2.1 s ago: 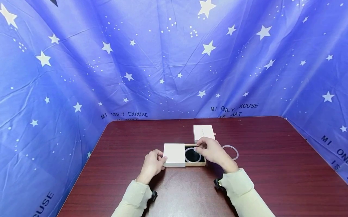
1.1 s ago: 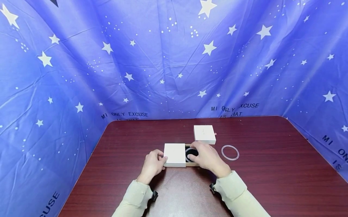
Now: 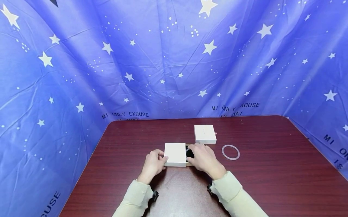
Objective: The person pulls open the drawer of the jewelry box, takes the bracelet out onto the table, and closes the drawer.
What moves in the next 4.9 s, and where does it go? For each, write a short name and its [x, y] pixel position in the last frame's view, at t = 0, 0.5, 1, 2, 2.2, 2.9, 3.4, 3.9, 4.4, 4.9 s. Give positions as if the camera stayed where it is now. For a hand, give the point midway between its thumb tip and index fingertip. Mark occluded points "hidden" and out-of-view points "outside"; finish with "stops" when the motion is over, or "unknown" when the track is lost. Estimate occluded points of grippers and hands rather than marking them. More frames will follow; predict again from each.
right hand: [193, 154] [193, 153] [195, 154] [195, 155] [194, 155] [195, 155] [197, 155] [198, 155] [199, 153] [200, 152]

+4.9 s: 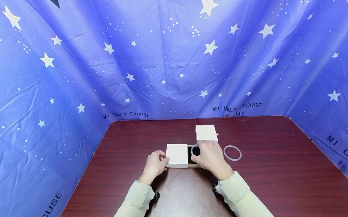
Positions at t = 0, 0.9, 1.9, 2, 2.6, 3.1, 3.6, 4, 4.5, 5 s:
translucent pale bangle bracelet: [200, 151] [207, 149] [212, 148] [213, 148] [214, 148] [215, 148] [214, 149] stops
right hand: [201, 153] [208, 149] [214, 148] [214, 148] [215, 148] [216, 149] [215, 150] [214, 151] stops

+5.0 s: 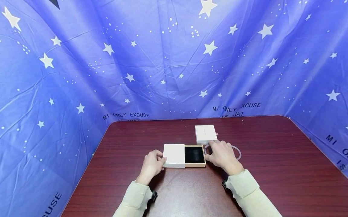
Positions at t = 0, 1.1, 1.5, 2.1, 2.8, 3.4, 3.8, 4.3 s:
right hand: [213, 153] [212, 155] [213, 155] [212, 155] [216, 142] [210, 147] [208, 151] [206, 152]

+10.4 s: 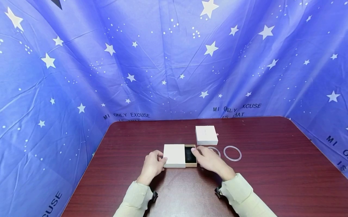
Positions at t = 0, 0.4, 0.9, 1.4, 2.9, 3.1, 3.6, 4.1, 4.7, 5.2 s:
right hand: [197, 153] [198, 153] [197, 153] [196, 154] [195, 156] [194, 156] [193, 156] stops

